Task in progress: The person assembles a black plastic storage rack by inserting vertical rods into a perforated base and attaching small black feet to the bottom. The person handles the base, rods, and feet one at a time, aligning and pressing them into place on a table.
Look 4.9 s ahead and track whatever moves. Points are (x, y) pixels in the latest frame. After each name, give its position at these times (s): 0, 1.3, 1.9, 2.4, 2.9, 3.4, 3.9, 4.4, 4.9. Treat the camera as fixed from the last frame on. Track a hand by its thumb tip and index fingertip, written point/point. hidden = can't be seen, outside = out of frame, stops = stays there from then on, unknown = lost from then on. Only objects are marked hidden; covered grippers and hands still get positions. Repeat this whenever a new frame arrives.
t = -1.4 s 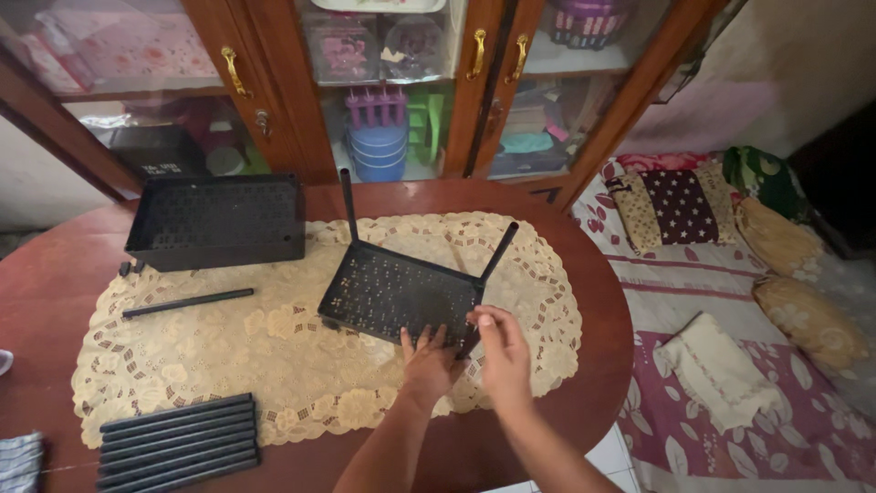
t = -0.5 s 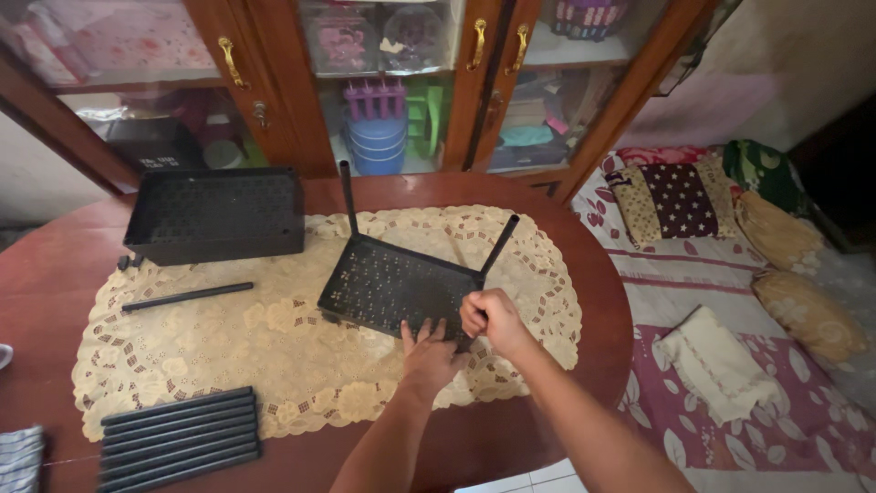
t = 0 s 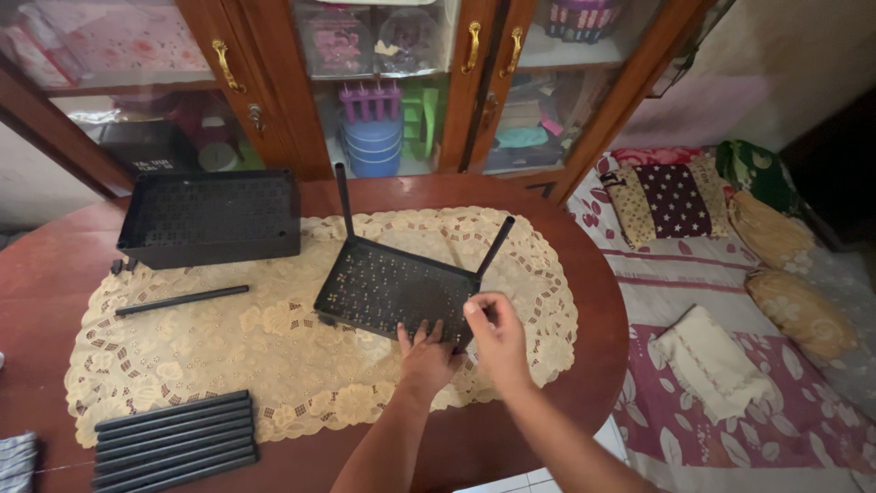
right hand: (470, 306)/(469, 308) (455, 309)/(465, 318) (467, 323)/(479, 318) (476, 332)/(476, 320) (467, 317)/(491, 317) (477, 322)/(480, 312) (476, 330)/(481, 316) (478, 324)/(491, 316) (488, 327)/(487, 320)

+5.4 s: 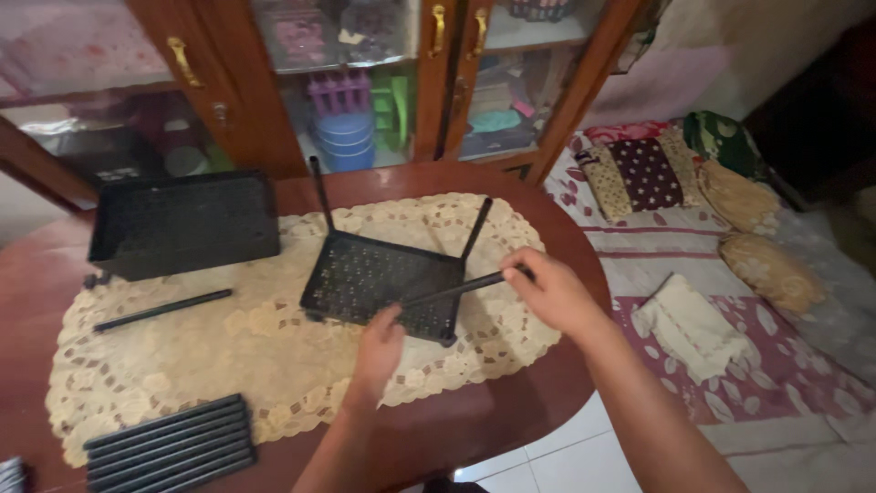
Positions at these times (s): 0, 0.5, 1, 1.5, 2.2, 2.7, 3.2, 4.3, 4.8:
black perforated rack base: (383, 285) (383, 285) (383, 285) (383, 285) (383, 285) (383, 285) (383, 285) (393, 270) (417, 258)
black plastic rod: (458, 289) (327, 331) (174, 393) (159, 404) (167, 402) (191, 405) (178, 398) stops
black plastic rod: (476, 229) (476, 229) (476, 229) (476, 229) (476, 229) (476, 229) (476, 229) (487, 239) (478, 288)
black plastic rod: (322, 193) (322, 193) (322, 193) (322, 193) (322, 193) (322, 193) (322, 193) (356, 164) (458, 152)
left hand: (403, 322)/(404, 307) (253, 340)/(268, 335) (119, 412)/(118, 418) (112, 432)/(113, 424) (123, 425)/(111, 428) (126, 418)/(95, 416) (293, 324)/(276, 314) (393, 307)/(394, 313) (383, 269)/(375, 267)
right hand: (508, 273)/(507, 268) (406, 317)/(398, 311) (259, 378)/(259, 367) (240, 388)/(237, 383) (238, 388)/(237, 379) (269, 363)/(263, 353) (429, 231)/(423, 217) (494, 219)/(490, 212) (482, 271)/(489, 261)

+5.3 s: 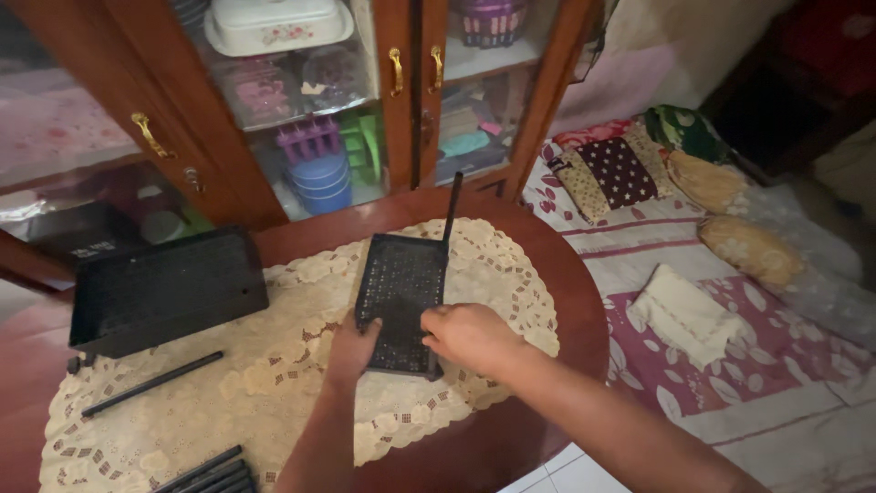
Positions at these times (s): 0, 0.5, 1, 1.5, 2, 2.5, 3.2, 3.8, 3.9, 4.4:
left hand: (378, 320)/(363, 307) (424, 379)/(413, 360) stops
right hand: (428, 344)/(436, 332) (415, 338)/(427, 328) (411, 315)/(410, 327) (406, 306)/(427, 333) (397, 331)/(419, 314) (415, 341)/(441, 330) (409, 326)/(440, 323) (400, 316)/(426, 341) (398, 324)/(425, 338) (403, 330)/(435, 319)

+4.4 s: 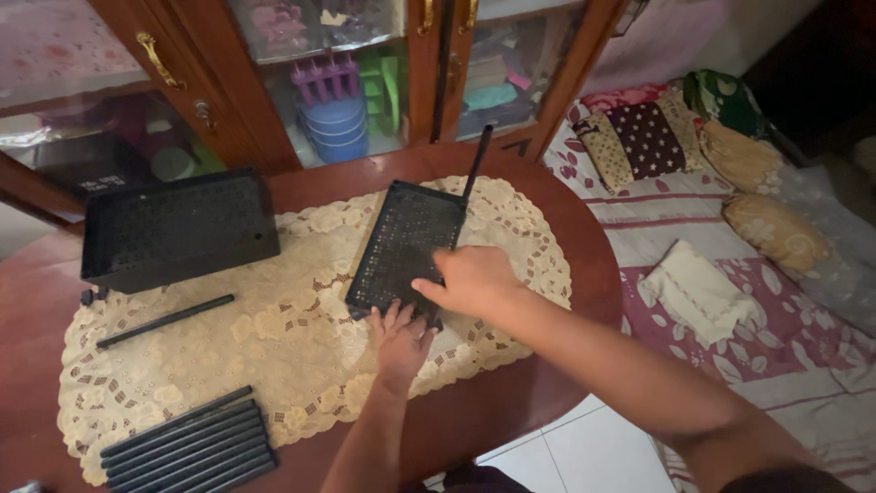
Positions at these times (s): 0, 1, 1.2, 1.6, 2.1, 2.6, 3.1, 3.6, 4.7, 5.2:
black plastic rod: (435, 301) (435, 304) (441, 289) (434, 304) (431, 303) (433, 302) (437, 304) (439, 301) (322, 333) (219, 386)
left hand: (434, 332)/(428, 316) (432, 331)/(425, 318) (433, 330)/(424, 319) (432, 332)/(427, 316) (433, 331)/(425, 322) (430, 330)/(424, 316) (433, 330)/(425, 316) (433, 333)/(424, 319) (231, 346)/(252, 352) (125, 419)/(143, 425)
right hand: (418, 285)/(451, 276) (419, 297)/(428, 265) (422, 280)/(443, 284) (431, 262)/(434, 296) (396, 274)/(419, 289) (419, 285)/(441, 282) (438, 294)/(439, 286) (447, 286)/(444, 280) (403, 316)/(395, 312) (297, 356)/(294, 349)

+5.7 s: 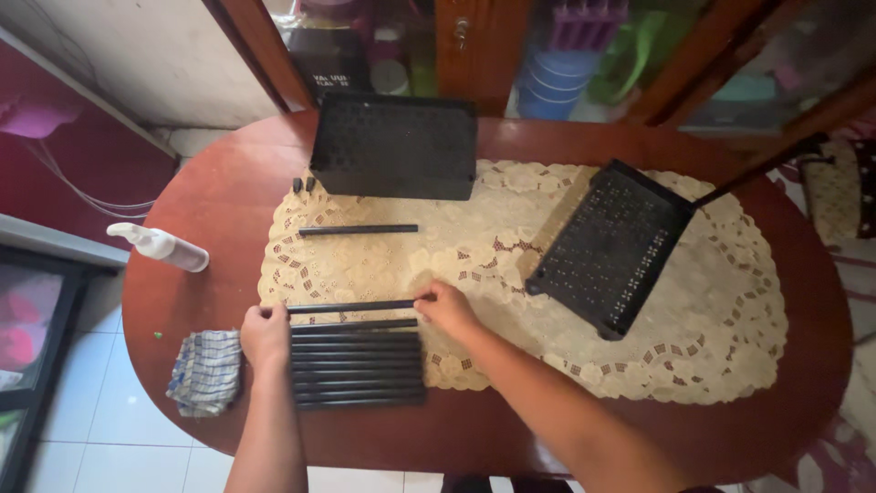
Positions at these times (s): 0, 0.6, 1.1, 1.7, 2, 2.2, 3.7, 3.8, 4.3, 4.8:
black perforated rack base: (612, 248) (612, 248) (612, 248) (612, 248) (612, 248) (612, 248) (598, 247) (599, 245) (617, 239) (634, 263)
black plastic rod: (760, 171) (760, 171) (760, 171) (760, 171) (760, 171) (760, 171) (737, 176) (739, 175) (806, 243) (776, 346)
left hand: (280, 301)/(276, 313) (284, 308)/(280, 314) (294, 305)/(282, 309) (307, 306)/(280, 305) (309, 304)/(282, 305) (336, 290)/(323, 280) (551, 311)/(546, 314) (550, 306)/(549, 308) (503, 251)/(505, 261) (522, 225)/(513, 221)
right hand: (415, 304)/(417, 299) (412, 309)/(414, 303) (414, 313)/(415, 307) (425, 319)/(429, 304) (476, 353)/(472, 345) (510, 357)/(506, 350) (765, 154)/(772, 125) (765, 152)/(773, 127) (824, 226)/(832, 204) (770, 339)/(787, 322)

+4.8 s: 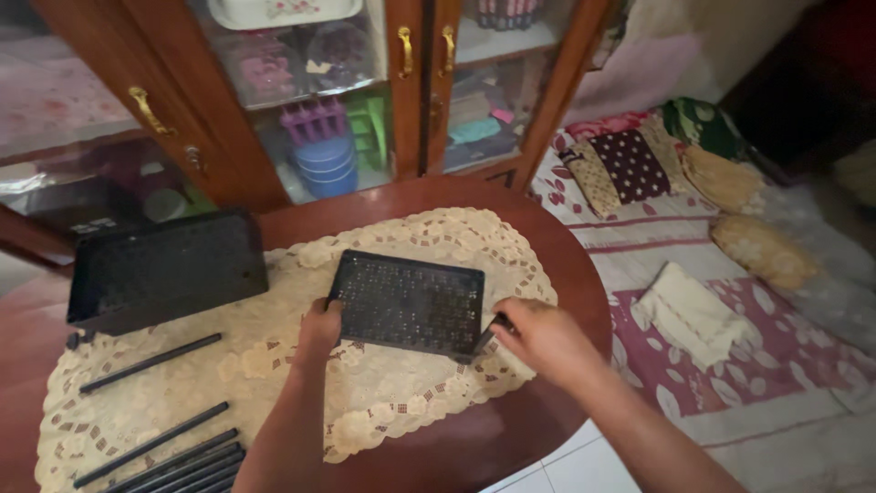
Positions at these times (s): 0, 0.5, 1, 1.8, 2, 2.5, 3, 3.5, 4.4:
black plastic rod: (487, 336) (472, 352) (472, 346) (464, 356) (466, 355) (468, 355) (465, 360) (465, 359) (472, 347)
left hand: (336, 301)/(333, 299) (363, 325)/(342, 305) (466, 395)/(454, 353) (452, 395)/(453, 362) (453, 395)/(453, 362) (453, 401)/(454, 359) (452, 404)/(454, 358) stops
right hand: (493, 330)/(501, 311) (476, 347)/(484, 329) (472, 333)/(470, 325) (457, 314)/(477, 337) (455, 315)/(477, 335) (479, 331)/(467, 324) (479, 309)/(471, 338) (464, 300)/(473, 329) (465, 338)/(459, 334)

